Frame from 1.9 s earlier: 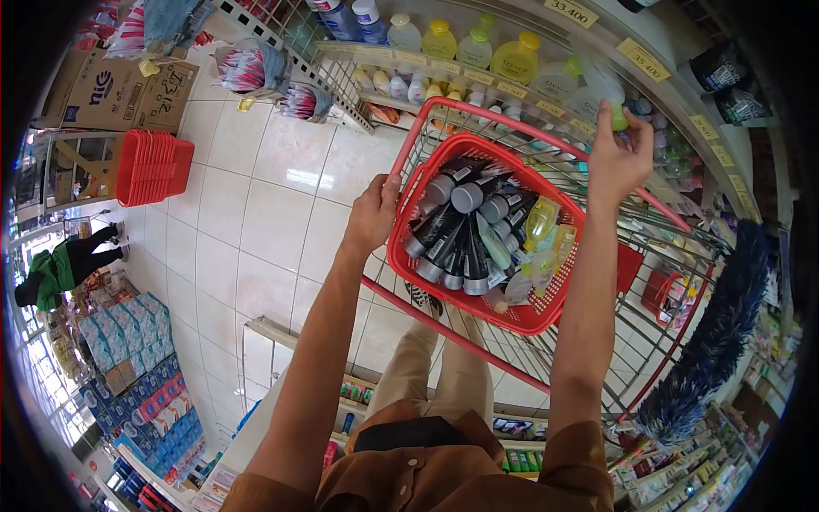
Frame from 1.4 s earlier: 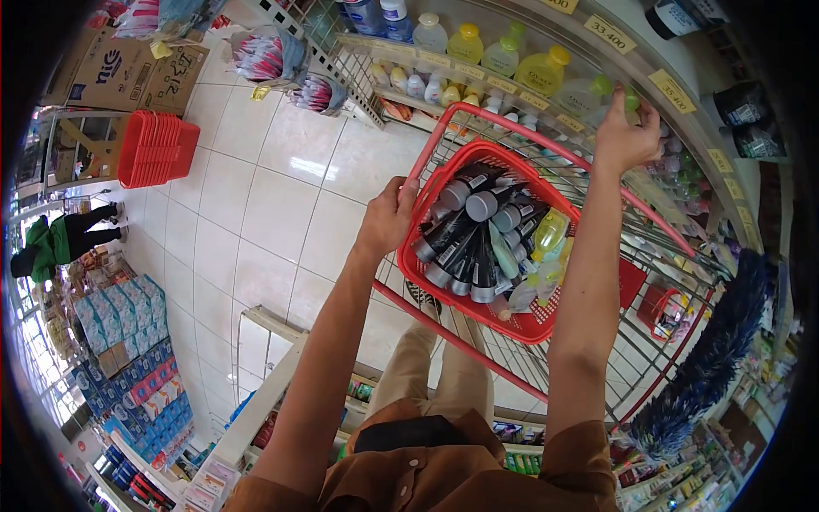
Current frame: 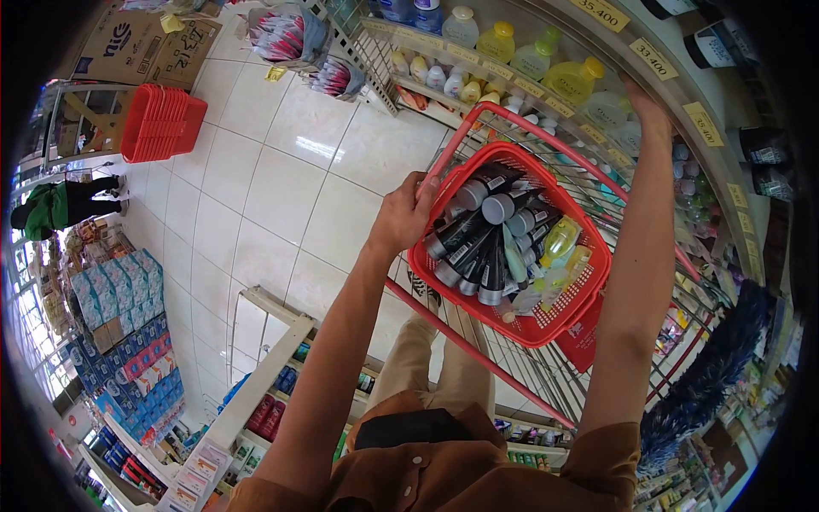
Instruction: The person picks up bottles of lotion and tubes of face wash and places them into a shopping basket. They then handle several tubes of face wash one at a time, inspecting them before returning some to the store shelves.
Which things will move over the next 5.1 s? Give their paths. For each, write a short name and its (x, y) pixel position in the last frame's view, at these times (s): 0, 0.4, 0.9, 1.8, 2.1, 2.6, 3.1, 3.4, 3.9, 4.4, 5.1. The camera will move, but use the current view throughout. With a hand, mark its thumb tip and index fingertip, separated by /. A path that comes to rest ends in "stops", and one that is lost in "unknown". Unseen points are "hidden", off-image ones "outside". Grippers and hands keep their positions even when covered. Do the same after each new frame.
clear bottle with green cap: (549, 284) (549, 284) (549, 284) (549, 284) (549, 284) (550, 282) (571, 282) (584, 239) (588, 111) (558, 35) (529, 6)
left hand: (431, 180)/(427, 185) (434, 180)/(427, 181) (433, 180)/(427, 183) (434, 179)/(426, 180) (433, 178)/(427, 184) (435, 180)/(426, 179) (434, 180)/(424, 180) (433, 183)/(419, 186) (510, 115)/(490, 104) stops
right hand: (621, 61)/(642, 53) (620, 63)/(638, 53) (620, 58)/(631, 46) (621, 119)/(656, 99) (600, 245)/(605, 238) (541, 300)/(548, 300) (584, 296)/(590, 293) (605, 283)/(613, 271) (605, 171)/(620, 152) (555, 74)/(552, 57) (512, 7)/outside

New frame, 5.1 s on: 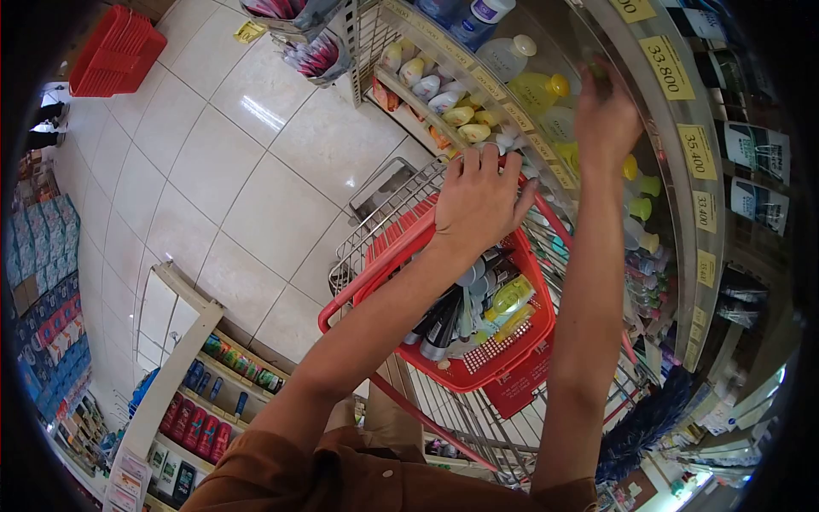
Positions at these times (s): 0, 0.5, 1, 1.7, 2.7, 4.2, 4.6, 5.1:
clear bottle with green cap: (592, 69) (600, 87) (588, 105) (587, 104) hidden (590, 106) stops
clear bottle with green cap: hidden hidden hidden hidden hidden (550, 358) (613, 209) (620, 106)
left hand: (528, 184)/(506, 164) (529, 184)/(506, 165) (528, 184)/(506, 165) (528, 184)/(504, 166) (529, 184)/(504, 166) (502, 211)/(477, 187) (505, 207)/(484, 182) (510, 203)/(487, 182)
right hand: (585, 67)/(596, 58) (624, 83)/(636, 69) (608, 88)/(622, 77) (604, 82)/(616, 74) (589, 91)/(612, 78) (566, 389)/(572, 389) (606, 265)/(619, 263) (610, 134)/(621, 149)

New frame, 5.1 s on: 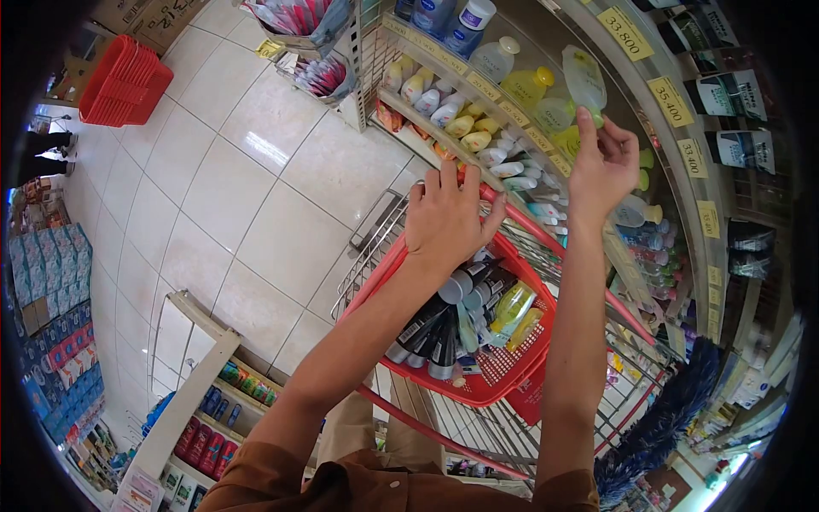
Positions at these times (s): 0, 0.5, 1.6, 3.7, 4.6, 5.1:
clear bottle with green cap: (585, 81) (565, 41) (602, 76) (579, 82) hidden hidden
right hand: (581, 111)/(597, 125) (552, 27)/(574, 32) (660, 83)/(647, 65) (637, 62)/(627, 50) (589, 87)/(608, 79) (528, 342)/(531, 335)

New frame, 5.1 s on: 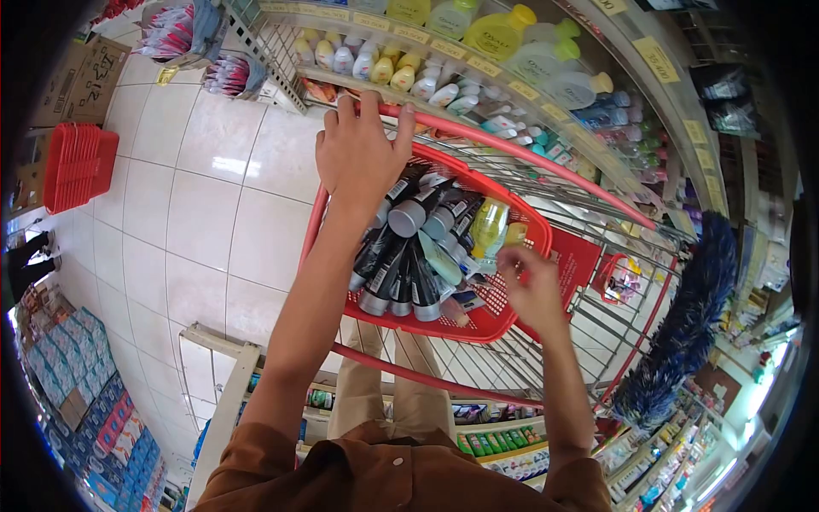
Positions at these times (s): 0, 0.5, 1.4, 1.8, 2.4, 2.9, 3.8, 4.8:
clear bottle with cream cap: (453, 310) (461, 302) (522, 124) (454, 20) outside outside stops
right hand: (500, 264)/(501, 256) (476, 300)/(480, 297) (575, 177)/(544, 157) (522, 61)/(513, 55) outside outside outside outside

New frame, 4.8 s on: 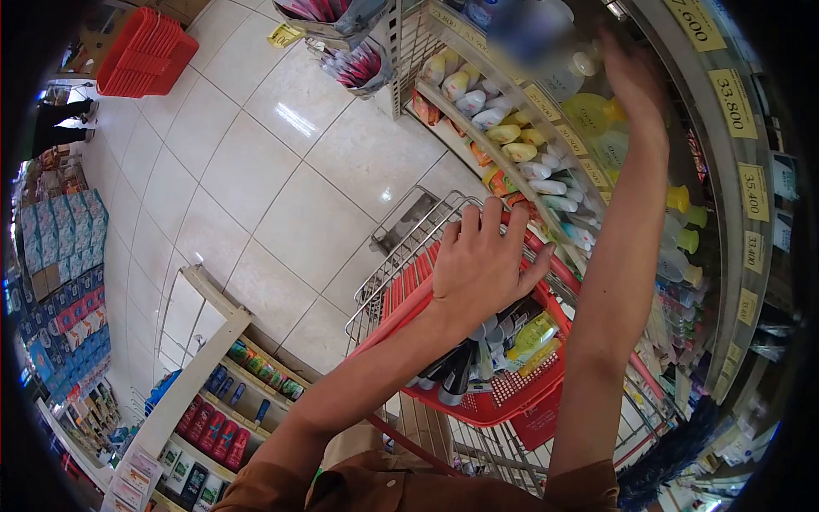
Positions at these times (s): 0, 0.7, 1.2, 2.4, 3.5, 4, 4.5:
yellow lotion bottle: (539, 357) (539, 357) (541, 359) (589, 381) (620, 91) (605, 89) (602, 92)
left hand: (538, 249)/(514, 215) (543, 246)/(517, 222) (544, 246)/(520, 219) (540, 259)/(516, 231) (556, 255)/(531, 219) stops
right hand: (599, 25)/(618, 38) (609, 285)/(625, 252) (533, 378)/(541, 375) (599, 420)/(600, 404) (633, 96)/(649, 86) (615, 84)/(628, 76) (628, 63)/(643, 61)

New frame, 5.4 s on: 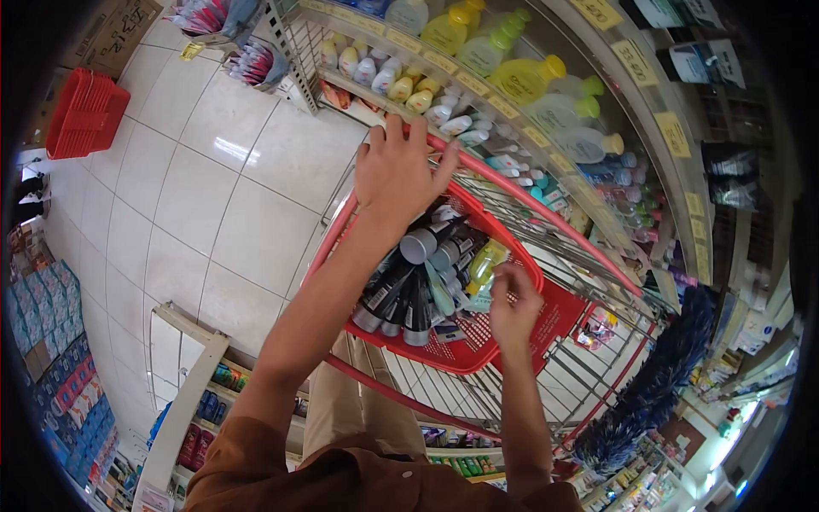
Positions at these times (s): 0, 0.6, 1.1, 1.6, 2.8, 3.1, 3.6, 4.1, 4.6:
yellow lotion bottle: (486, 264) (496, 269) (518, 297) (510, 45) (479, 3) (475, 3) (476, 7) outside hidden
left hand: (447, 146)/(419, 131) (443, 156)/(411, 139) (438, 168)/(403, 150) (441, 161)/(402, 139) (457, 137)/(421, 111) (455, 137)/(422, 111) (455, 135)/(424, 113) (456, 137)/(423, 113) (458, 139)/(426, 120)
right hand: (496, 273)/(496, 273) (493, 294)/(497, 290) (549, 327)/(561, 311) (499, 102)/(525, 91) outside outside outside (463, 22)/(490, 1) (487, 308)/(492, 307)

